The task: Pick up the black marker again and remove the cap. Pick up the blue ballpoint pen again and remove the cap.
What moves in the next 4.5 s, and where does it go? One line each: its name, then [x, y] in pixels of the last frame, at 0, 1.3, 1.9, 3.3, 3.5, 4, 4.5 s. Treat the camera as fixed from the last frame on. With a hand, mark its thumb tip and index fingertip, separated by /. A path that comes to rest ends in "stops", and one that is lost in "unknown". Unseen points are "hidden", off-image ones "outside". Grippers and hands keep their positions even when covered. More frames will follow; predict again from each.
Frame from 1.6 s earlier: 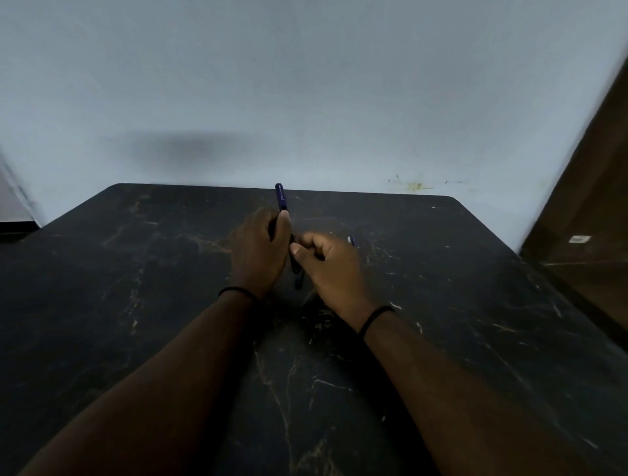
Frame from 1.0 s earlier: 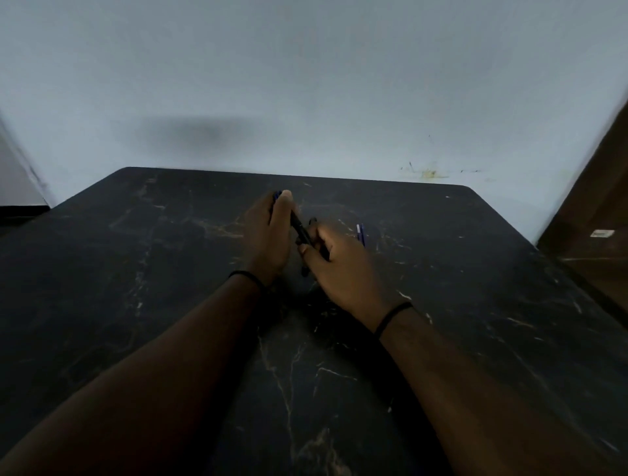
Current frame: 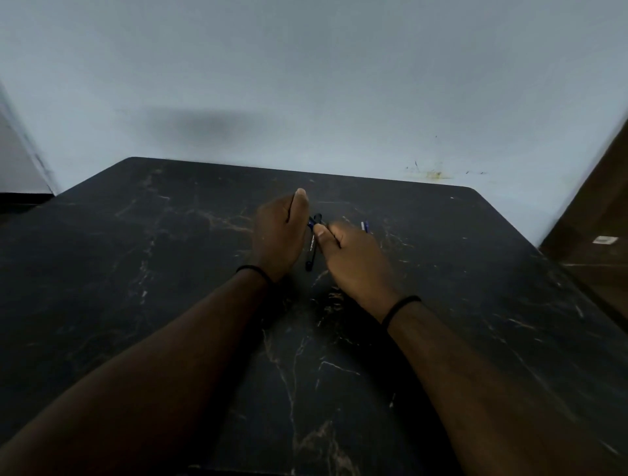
black pen grip section with blue tip: hidden [322, 200] [312, 203] stops
left hand: [300, 191]/[302, 223] [308, 187]/[322, 192] [314, 198]/[324, 204] [313, 199]/[315, 204] stops
right hand: [317, 223]/[326, 252] [334, 220]/[317, 229] [318, 227]/[314, 244] [317, 230]/[320, 229] [320, 222]/[319, 229] stops

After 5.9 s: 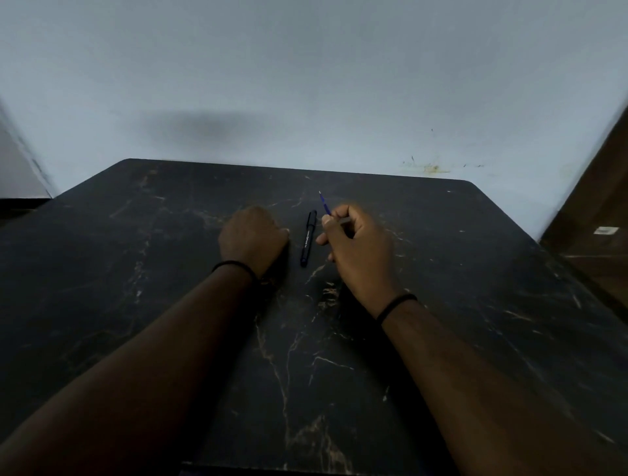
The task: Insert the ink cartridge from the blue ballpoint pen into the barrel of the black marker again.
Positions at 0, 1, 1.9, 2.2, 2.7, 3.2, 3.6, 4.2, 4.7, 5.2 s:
black pen barrel: [339, 238] [326, 211] [327, 210] [326, 209] [326, 208] [325, 207] [325, 207] [326, 207] [315, 200] [314, 213]
blue ink cartridge: [331, 218] [386, 181] [369, 241] [367, 242] hidden hidden hidden hidden hidden hidden
blue ink cartridge with clear end: [356, 235] [356, 235] [356, 235] [356, 235] [356, 235] [353, 236] [353, 236] [334, 238] [348, 207] [375, 184]
left hand: [283, 227]/[271, 233] [331, 228]/[322, 230] [332, 227]/[328, 227] [333, 228]/[329, 227] [332, 227]/[327, 227] [330, 226]/[326, 227] [331, 226]/[325, 227] [332, 226]/[325, 229] [323, 218]/[319, 221] [313, 223]/[303, 235]
right hand: [326, 214]/[325, 222] [385, 179]/[385, 182] [373, 220]/[377, 235] [368, 226]/[373, 236] [363, 224]/[361, 230] [344, 232]/[355, 238] [355, 225]/[362, 230] [335, 235]/[350, 239] [346, 215]/[353, 232] [376, 191]/[385, 184]

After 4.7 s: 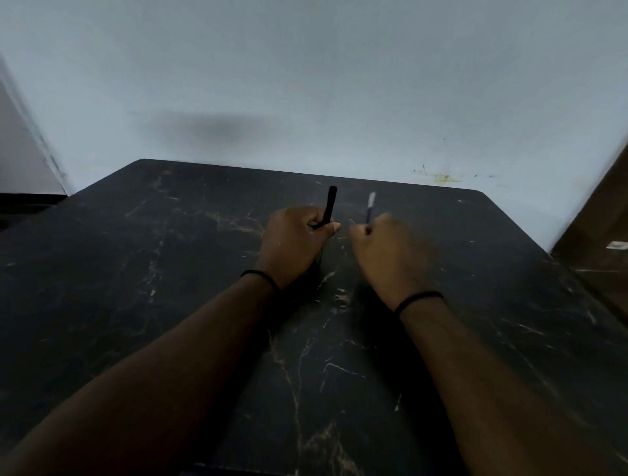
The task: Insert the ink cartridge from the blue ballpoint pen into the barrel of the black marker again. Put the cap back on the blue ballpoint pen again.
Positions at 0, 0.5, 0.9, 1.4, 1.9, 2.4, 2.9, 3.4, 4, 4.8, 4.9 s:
black pen barrel: [329, 206] [326, 219] [331, 222] [326, 219] [326, 220] [329, 222] [351, 218] [358, 230] [359, 232] [359, 229] [354, 232]
black pen grip section with blue tip: hidden hidden hidden hidden hidden hidden hidden hidden hidden [310, 227] [302, 205]
blue ink cartridge with clear end: [369, 216] [405, 197] [398, 197] [380, 189] [387, 198] [384, 201] [356, 207] [361, 204] [363, 204] [350, 207] [346, 211]
left hand: [336, 224]/[331, 227] [326, 229]/[315, 240] [329, 230]/[325, 232] [326, 230]/[318, 238] [325, 229]/[319, 232] [329, 227]/[328, 227] [348, 228]/[343, 224] [314, 235]/[291, 245] [323, 234]/[291, 251] [314, 222]/[297, 244] [303, 202]/[303, 225]
right hand: [359, 222]/[365, 239] [392, 200]/[400, 193] [389, 200]/[389, 194] [377, 199]/[373, 178] [386, 194]/[367, 193] [384, 194]/[365, 195] [349, 207]/[346, 203] [353, 207]/[354, 209] [355, 207]/[355, 210] [349, 211]/[347, 211] [342, 215]/[343, 204]

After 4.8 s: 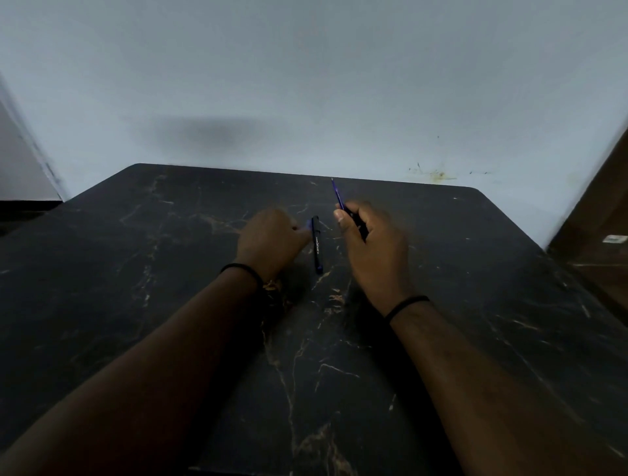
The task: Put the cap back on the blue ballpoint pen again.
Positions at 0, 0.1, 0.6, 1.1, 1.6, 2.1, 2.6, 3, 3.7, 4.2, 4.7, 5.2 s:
black pen barrel: [352, 229] [347, 231] [332, 247] [332, 248] [340, 239] [341, 235] [340, 235] [339, 234] [339, 232] [336, 234] [331, 237] [326, 237]
black pen grip section with blue tip: [303, 228] [295, 205] [285, 198] [301, 204] [314, 219] [313, 217] [310, 216] [309, 212] [310, 209] [308, 209] [304, 208] [298, 207]
blue ink cartridge with clear end: [342, 207] [338, 210] [315, 234] [317, 233] hidden hidden hidden hidden hidden hidden hidden hidden
left hand: [308, 223]/[291, 245] [296, 203]/[297, 225] [280, 196]/[284, 185] [294, 202]/[298, 192] [312, 207]/[309, 205] [310, 206]/[311, 208] [307, 205]/[307, 206] [306, 202]/[308, 202] [308, 202]/[315, 207] [305, 202]/[312, 206] [302, 202]/[309, 205] [295, 200]/[303, 202]
right hand: [342, 211]/[340, 210] [334, 215]/[335, 204] [313, 237]/[316, 226] [317, 238]/[321, 239] [315, 237]/[332, 224] [326, 228]/[326, 233] [328, 225]/[328, 241] [328, 230]/[335, 247] [327, 233]/[336, 231] [325, 235]/[338, 240] [322, 231]/[331, 244] [321, 235]/[326, 252]

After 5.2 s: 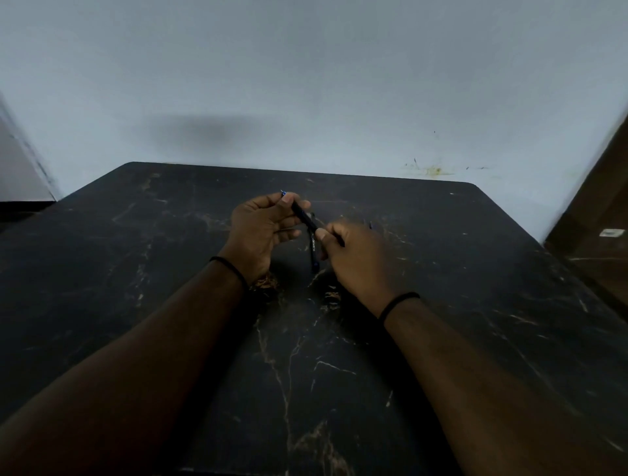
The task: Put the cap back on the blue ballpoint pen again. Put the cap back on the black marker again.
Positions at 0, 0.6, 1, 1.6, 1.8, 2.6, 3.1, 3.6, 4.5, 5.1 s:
black pen barrel: [323, 234] [322, 237] [320, 246] [331, 228] [332, 230] [313, 236] [311, 240] [311, 240] [324, 242] [341, 224]
black pen cap: hidden hidden hidden hidden hidden [263, 198] [254, 205] [274, 207] [297, 210] [323, 194]
black pen grip section with blue tip: [293, 204] [290, 200] [289, 200] [315, 187] [315, 189] [289, 211] [287, 219] hidden hidden hidden
left hand: [291, 197]/[298, 199] [292, 192]/[303, 198] [292, 194]/[301, 201] [276, 211]/[256, 234] [265, 234]/[256, 244] [253, 192]/[273, 199] [244, 189]/[261, 197] [261, 194]/[274, 199] [284, 198]/[301, 197] [318, 221]/[303, 242]
right hand: [317, 232]/[322, 249] [315, 230]/[312, 235] [316, 228]/[302, 241] [334, 223]/[315, 228] [337, 222]/[317, 229] [326, 230]/[309, 246] [322, 234]/[308, 251] [324, 233]/[310, 252] [328, 231]/[310, 246] [341, 219]/[343, 230]

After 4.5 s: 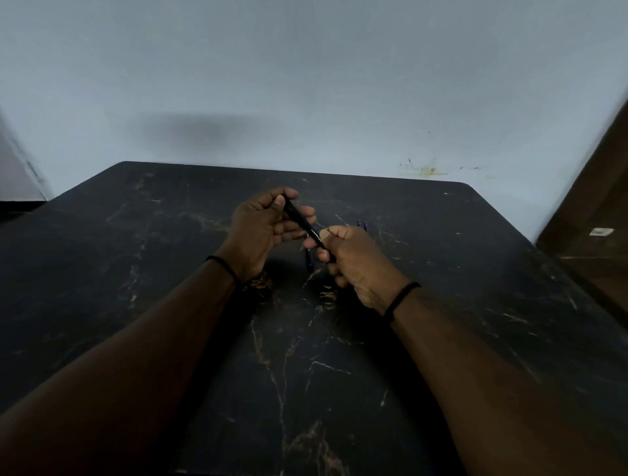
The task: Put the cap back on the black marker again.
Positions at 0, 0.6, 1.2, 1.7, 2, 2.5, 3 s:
black pen barrel: [319, 241] [336, 223] [322, 247] stops
black pen cap: [291, 210] [318, 194] [321, 224] stops
left hand: [278, 198]/[296, 197] [312, 221]/[297, 242] [310, 233]/[297, 247] [305, 234]/[292, 252] [303, 234]/[289, 251] [306, 233]/[290, 250] [302, 229]/[289, 248]
right hand: [322, 231]/[304, 246] [336, 219]/[337, 230] [320, 232]/[331, 247] [322, 240]/[328, 245] [318, 236]/[326, 244] [320, 236]/[326, 243] [382, 230]/[378, 247]

